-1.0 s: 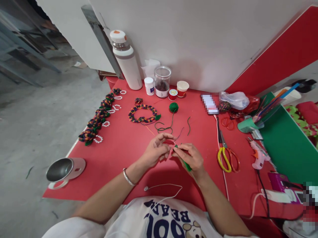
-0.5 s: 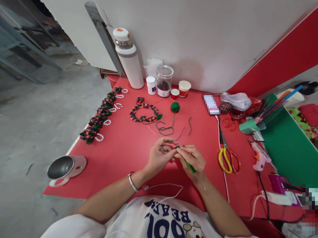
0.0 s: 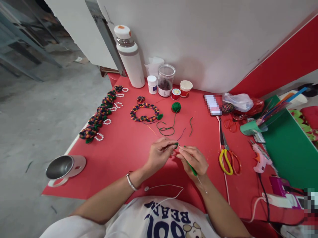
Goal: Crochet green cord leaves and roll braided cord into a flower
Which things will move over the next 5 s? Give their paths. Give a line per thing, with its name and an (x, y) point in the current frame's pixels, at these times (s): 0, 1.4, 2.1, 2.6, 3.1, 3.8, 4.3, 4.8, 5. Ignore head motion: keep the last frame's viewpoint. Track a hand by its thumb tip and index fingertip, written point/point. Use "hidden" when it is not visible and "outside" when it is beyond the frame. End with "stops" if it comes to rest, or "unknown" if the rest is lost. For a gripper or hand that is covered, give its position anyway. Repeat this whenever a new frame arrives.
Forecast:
green-handled crochet hook: (193, 170) (186, 164) (189, 169) (188, 170) (188, 171) (189, 169) (189, 167) (188, 176) (189, 174)
small green crocheted leaf: (176, 145) (178, 146) (180, 150) (177, 154) (174, 152) (178, 147) (179, 147) (182, 152) (180, 151)
left hand: (176, 145)/(178, 144) (180, 148)/(179, 148) (181, 153)/(181, 148) (180, 149)/(176, 150) (177, 144)/(174, 147) (179, 146)/(177, 147) (182, 150)/(182, 148) (183, 154)/(183, 159) (182, 154)/(183, 156)
right hand: (180, 155)/(178, 151) (177, 155)/(180, 146) (176, 158)/(180, 143) (178, 157)/(177, 144) (178, 157)/(177, 150) (180, 155)/(179, 149) (180, 153)/(180, 148) (173, 164)/(177, 147) (175, 163)/(179, 149)

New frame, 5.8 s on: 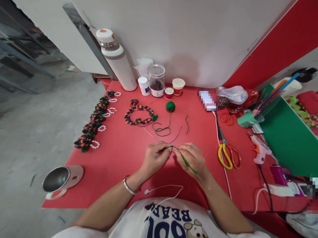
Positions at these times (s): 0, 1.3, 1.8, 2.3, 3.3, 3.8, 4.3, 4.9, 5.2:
green-handled crochet hook: (188, 165) (189, 154) (195, 149) (191, 147) (194, 144) (194, 143) (188, 145) stops
left hand: (173, 149)/(175, 150) (174, 146)/(173, 149) (176, 149)/(175, 152) (177, 150)/(173, 145) (179, 154)/(172, 149) (175, 146)/(173, 150) (174, 146)/(172, 147) (172, 143)/(172, 147) (171, 143)/(172, 147)
right hand: (178, 153)/(175, 155) (178, 147)/(177, 148) (182, 144)/(179, 146) (178, 147)/(180, 135) (177, 147)/(180, 136) (180, 143)/(179, 139) (174, 149)/(175, 152) (176, 149)/(174, 150) (173, 150)/(174, 154)

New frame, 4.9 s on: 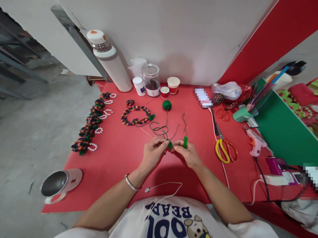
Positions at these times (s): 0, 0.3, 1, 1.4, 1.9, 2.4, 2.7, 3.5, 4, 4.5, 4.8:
green-handled crochet hook: (185, 142) (185, 143) (187, 141) (190, 140) (186, 142) (185, 142) (189, 140) (191, 140) (187, 144) (191, 141) (194, 139)
small green crocheted leaf: (170, 145) (171, 145) (172, 150) (174, 151) (169, 143) (171, 142) (170, 144) (169, 144) (168, 145) (173, 146) (172, 145)
left hand: (169, 141)/(169, 145) (168, 141)/(169, 145) (175, 146)/(173, 146) (175, 147)/(173, 146) (169, 142)/(168, 137) (171, 143)/(170, 140) (171, 144)/(170, 143) (172, 145)/(169, 142) (167, 147)/(167, 147) (174, 148)/(170, 145) (174, 146)/(170, 144)
right hand: (173, 147)/(172, 148) (171, 148)/(172, 151) (174, 142)/(173, 146) (176, 140)/(175, 142) (171, 146)/(170, 146) (171, 146)/(172, 151) (175, 141)/(175, 146) (176, 142)/(174, 143) (171, 148)/(170, 149) (177, 143)/(175, 141) (180, 138)/(179, 136)

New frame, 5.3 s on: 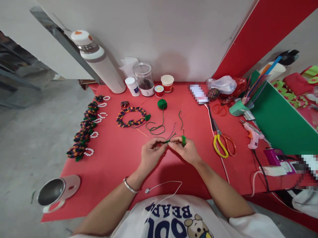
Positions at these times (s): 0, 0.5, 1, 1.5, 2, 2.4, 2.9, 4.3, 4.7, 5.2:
green-handled crochet hook: (184, 140) (183, 140) (177, 132) stops
small green crocheted leaf: (166, 142) (169, 141) (171, 143) (162, 152) (142, 150) (137, 145) (139, 145) (151, 151) stops
scissors with yellow and red handles: (221, 138) (221, 138) (221, 138) (219, 137) (220, 151) (164, 173) (162, 165) (203, 146) (203, 142) (206, 145)
left hand: (168, 144)/(165, 142) (169, 143)/(165, 141) (166, 140)/(163, 134) (159, 140)/(158, 141) (148, 140)/(147, 141) (145, 138)/(145, 140) (149, 141)/(149, 144) (149, 145)/(151, 147) (151, 144)/(153, 143) (162, 146)/(162, 147)
right hand: (170, 143)/(170, 143) (172, 142)/(170, 139) (180, 134)/(179, 130) (223, 147)/(225, 140) (207, 153)/(212, 135) (158, 172)/(153, 167) (157, 162)/(153, 160) (199, 148)/(208, 137) (202, 145)/(204, 141) (167, 151)/(167, 145)

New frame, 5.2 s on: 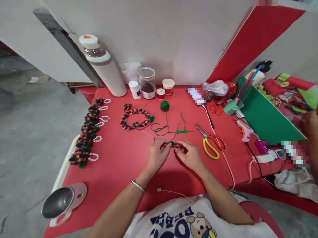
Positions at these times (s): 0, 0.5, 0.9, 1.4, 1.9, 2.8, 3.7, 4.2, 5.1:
small green crocheted leaf: (172, 143) (172, 141) (173, 140) (163, 142) (163, 142) (165, 147) (165, 147) (164, 145) (168, 145)
left hand: (170, 144)/(170, 145) (171, 143)/(170, 143) (170, 143)/(165, 138) (165, 139)/(165, 142) (169, 142)/(168, 143) (172, 146)/(169, 145) (170, 144)/(169, 144) (168, 142)/(165, 144) (171, 146)/(169, 142)
right hand: (175, 148)/(174, 143) (174, 142)/(173, 144) (175, 139)/(173, 143) (177, 141)/(174, 140) (169, 145)/(167, 148) (174, 143)/(172, 145) (174, 145)/(173, 138) (173, 146)/(172, 141) (173, 144)/(170, 145)

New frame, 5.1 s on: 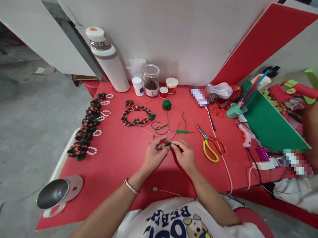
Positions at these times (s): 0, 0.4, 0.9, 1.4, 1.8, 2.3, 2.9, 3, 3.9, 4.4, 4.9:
small green crocheted leaf: (168, 144) (167, 143) (165, 140) (163, 140) (160, 137) (164, 142) (174, 143) (174, 143) (173, 143) (174, 144) (165, 142)
scissors with yellow and red handles: (210, 143) (210, 143) (208, 142) (210, 143) (183, 163) (188, 155) (181, 142) (180, 142) (180, 142) (180, 143) (191, 153)
left hand: (170, 146)/(169, 142) (169, 144)/(168, 146) (166, 142)/(167, 143) (165, 142)/(164, 141) (158, 139)/(162, 134) (165, 145)/(164, 136) (172, 148)/(171, 152) (172, 148)/(170, 153) (170, 147)/(170, 153) (168, 149)/(169, 151) (160, 142)/(163, 143)
right hand: (173, 144)/(170, 144) (182, 140)/(177, 138) (212, 150)/(212, 138) (210, 149)/(213, 134) (189, 164)/(174, 157) (178, 157)/(179, 148) (169, 144)/(176, 136) (169, 144)/(176, 136) (169, 144)/(176, 136) (169, 145)/(177, 136) (189, 150)/(179, 147)

